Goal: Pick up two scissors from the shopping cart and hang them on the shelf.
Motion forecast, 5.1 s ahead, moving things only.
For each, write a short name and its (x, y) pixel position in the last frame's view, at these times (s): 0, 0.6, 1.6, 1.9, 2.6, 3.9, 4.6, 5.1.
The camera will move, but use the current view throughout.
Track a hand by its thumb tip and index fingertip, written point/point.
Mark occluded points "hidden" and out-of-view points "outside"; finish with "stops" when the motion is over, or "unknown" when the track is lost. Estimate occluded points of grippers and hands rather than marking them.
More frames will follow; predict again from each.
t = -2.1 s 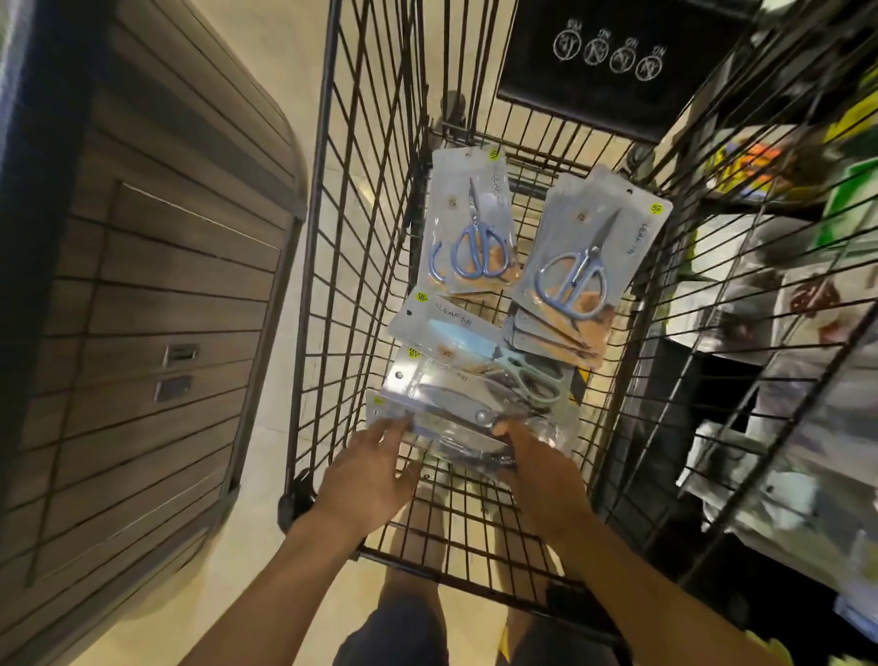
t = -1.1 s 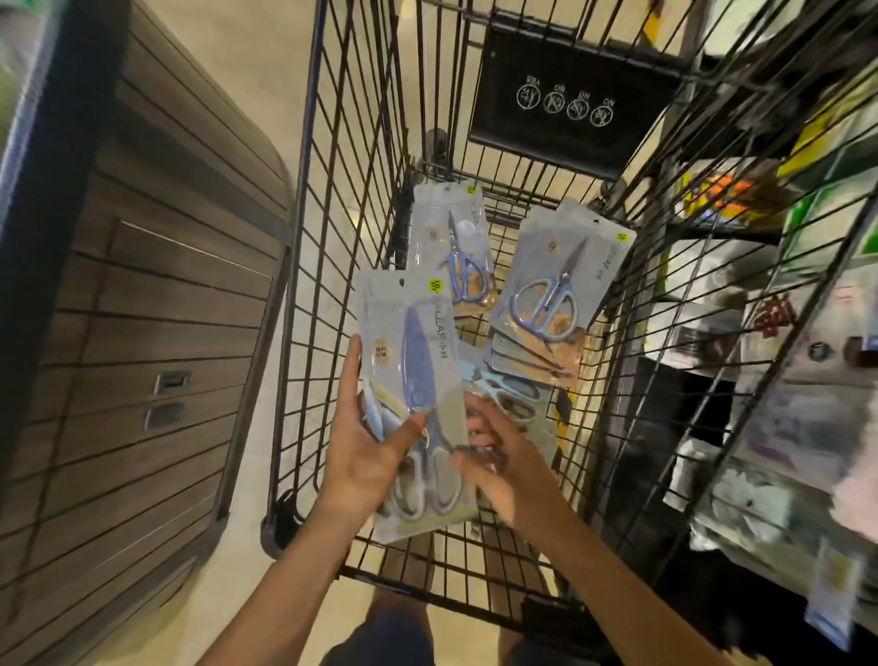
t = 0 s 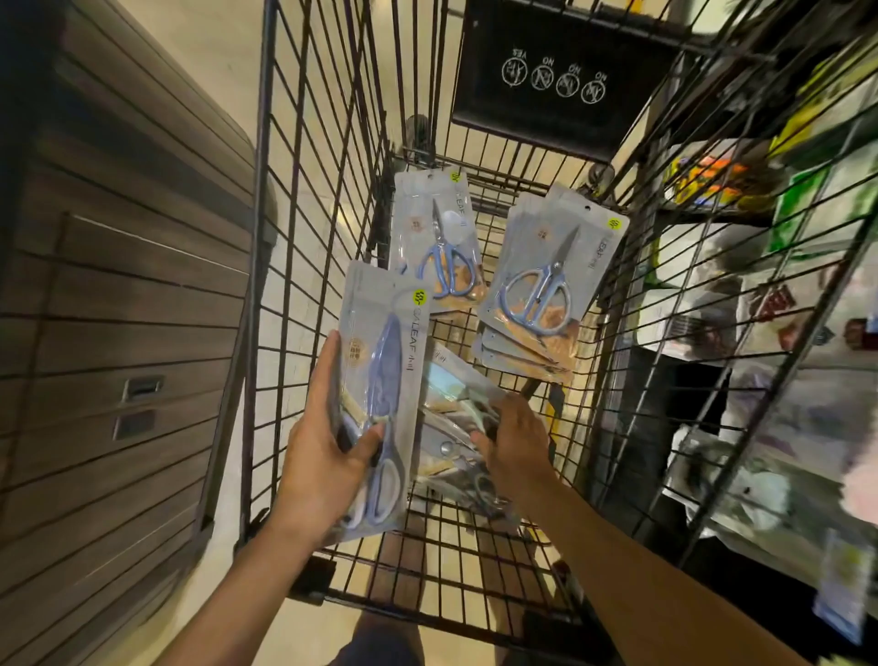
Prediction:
packaged blue kitchen scissors: (380, 398) (383, 401) (136, 609) hidden hidden hidden hidden hidden
packaged mint-green kitchen scissors: (466, 405) (471, 414) (731, 580) hidden hidden hidden hidden hidden
right hand: (473, 431)/(494, 399) (453, 463)/(507, 419) outside/(835, 558) unknown

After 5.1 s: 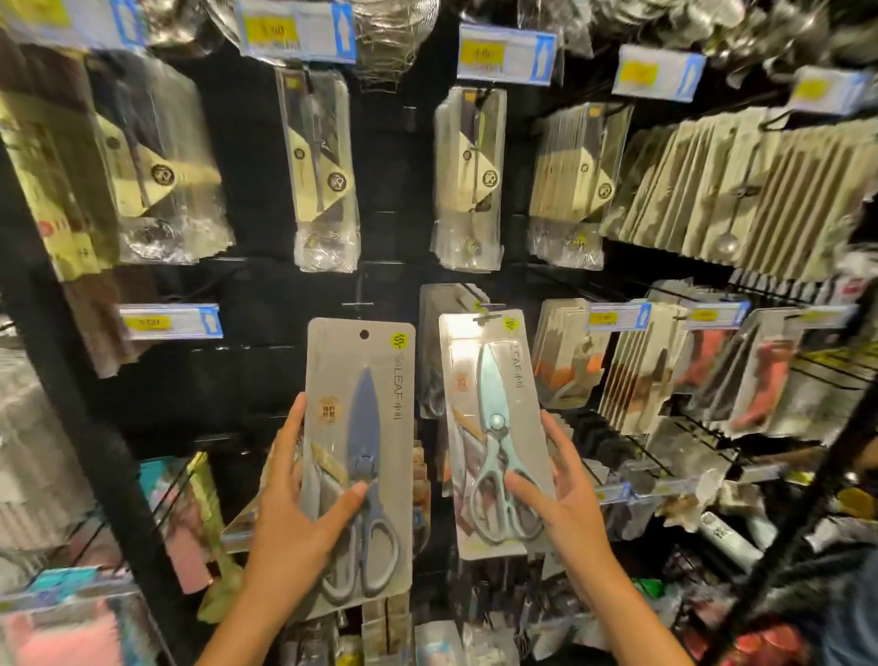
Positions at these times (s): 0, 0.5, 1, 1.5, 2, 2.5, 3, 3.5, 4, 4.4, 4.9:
packaged blue kitchen scissors: (359, 460) (380, 417) (396, 398) (393, 390) (398, 395) (433, 415) (482, 413) (486, 410) (480, 405) (483, 410) (469, 377)
packaged mint-green kitchen scissors: (495, 433) (496, 401) (491, 375) (480, 363) (499, 343) (499, 343) hidden hidden hidden hidden hidden
left hand: (373, 486)/(303, 395) (393, 443)/(332, 362) (406, 423)/(351, 346) (403, 412)/(348, 339) (408, 421)/(351, 348) (437, 445)/(388, 370) (482, 443)/(439, 363) (483, 440)/(445, 359) (481, 437)/(439, 359) (480, 439)/(442, 363) (475, 411)/(435, 345)
right hand: (508, 478)/(539, 417) (500, 458)/(526, 402) (480, 430)/(514, 383) (467, 409)/(500, 368) (461, 418)/(470, 374) (470, 430)/(478, 372) (518, 416)/(521, 373) (523, 415)/(525, 374) (518, 412)/(519, 371) (519, 416)/(522, 378) (481, 403)/(505, 353)

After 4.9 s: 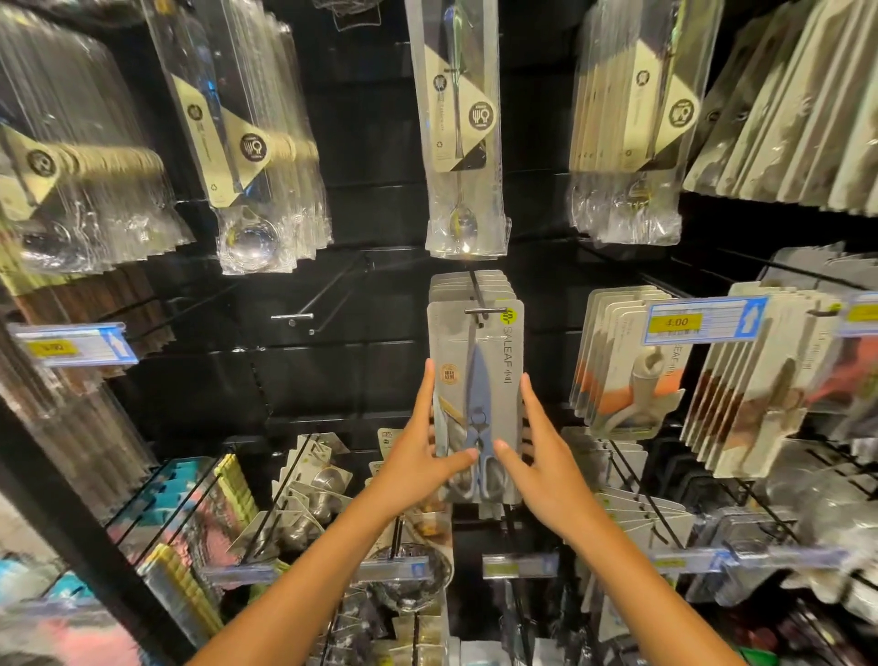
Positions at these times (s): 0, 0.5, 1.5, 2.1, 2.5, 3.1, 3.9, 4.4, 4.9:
packaged blue kitchen scissors: (476, 401) (473, 367) stops
left hand: (481, 449)/(430, 359) (468, 441)/(429, 364) outside unknown
right hand: (491, 437)/(526, 370) (500, 430)/(520, 379) outside outside outside outside outside outside outside

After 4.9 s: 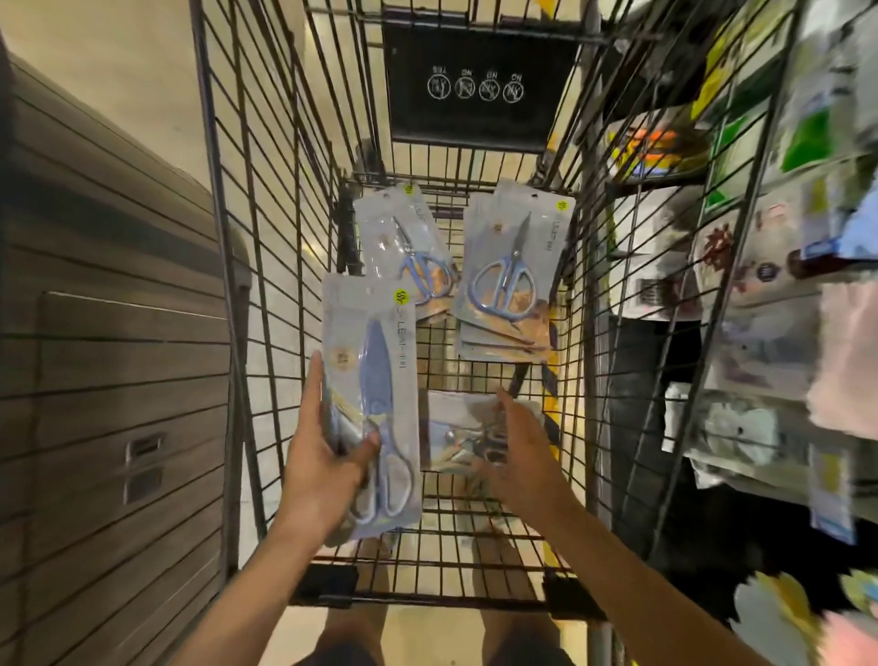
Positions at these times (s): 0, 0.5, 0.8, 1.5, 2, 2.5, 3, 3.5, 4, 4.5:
left hand: (381, 437)/(325, 352) (372, 453)/(329, 371) (376, 460)/(327, 368) unknown
right hand: (466, 465)/(489, 392) (462, 476)/(466, 407) (472, 466)/(462, 398) unknown

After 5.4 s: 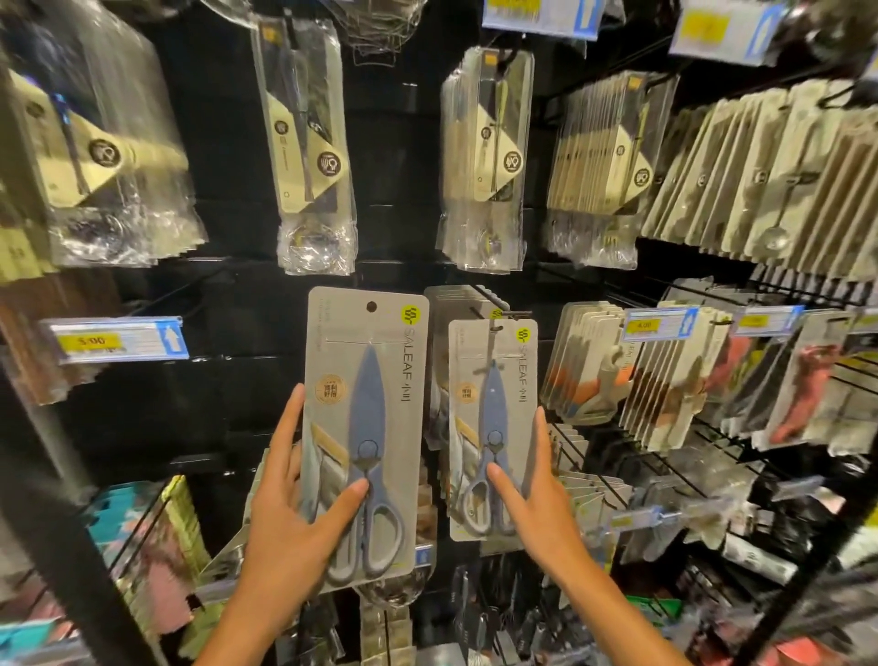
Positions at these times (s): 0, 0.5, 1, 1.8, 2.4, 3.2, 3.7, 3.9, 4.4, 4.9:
packaged blue kitchen scissors: (364, 437) (381, 421) (408, 409) (491, 456) (516, 442) (489, 398) (479, 377) (479, 377) hidden hidden
packaged blue kitchen scissors: (492, 428) (509, 385) (600, 348) (600, 348) hidden hidden hidden hidden hidden hidden
left hand: (370, 488)/(304, 392) (385, 471)/(322, 374) (412, 462)/(352, 369) (493, 513)/(440, 413) (516, 490)/(463, 389) (491, 435)/(456, 370) (466, 430)/(440, 382) (423, 491)/(406, 437) outside unknown
right hand: (490, 464)/(546, 407) (473, 422)/(518, 374) (492, 436)/(528, 386) (530, 490)/(545, 426) (552, 458)/(559, 401) (494, 448)/(531, 375) (499, 452)/(512, 385) (489, 478)/(488, 422) outside outside

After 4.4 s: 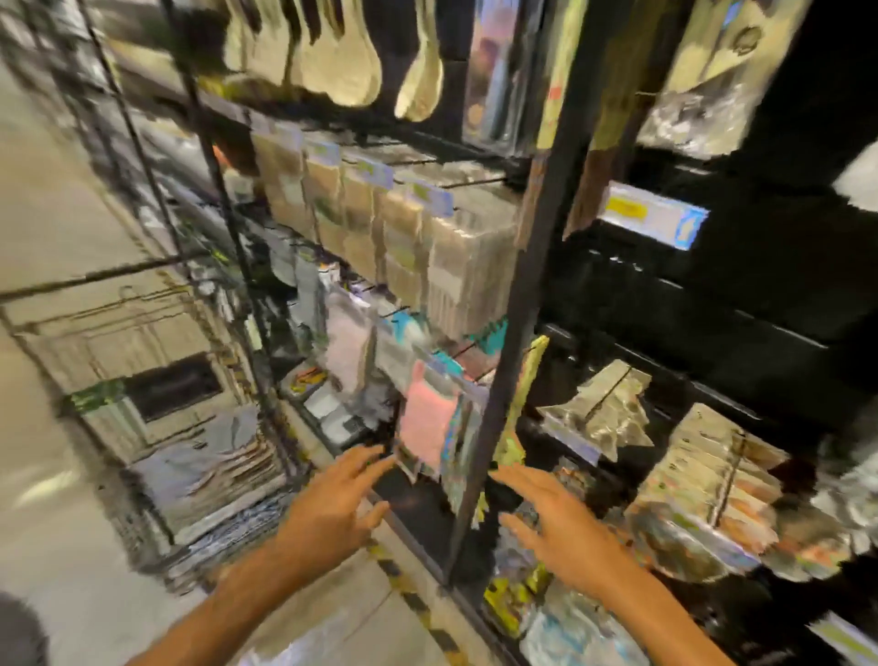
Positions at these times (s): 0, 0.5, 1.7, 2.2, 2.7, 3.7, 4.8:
packaged blue kitchen scissors: (233, 538) (233, 538) (233, 538) (233, 538) (231, 531) (175, 501) (173, 508)
left hand: (384, 503)/(389, 459) (85, 593)/(99, 577) (182, 498)/(176, 503) (208, 518)/(194, 517) (214, 533)/(205, 531) (174, 493)/(135, 478) (172, 501)/(130, 484)
right hand: (495, 510)/(486, 467) (257, 547)/(267, 523) (238, 446)/(233, 444) (251, 505)/(252, 493) (244, 519)/(240, 495) (241, 491)/(239, 473) (238, 494)/(225, 470)

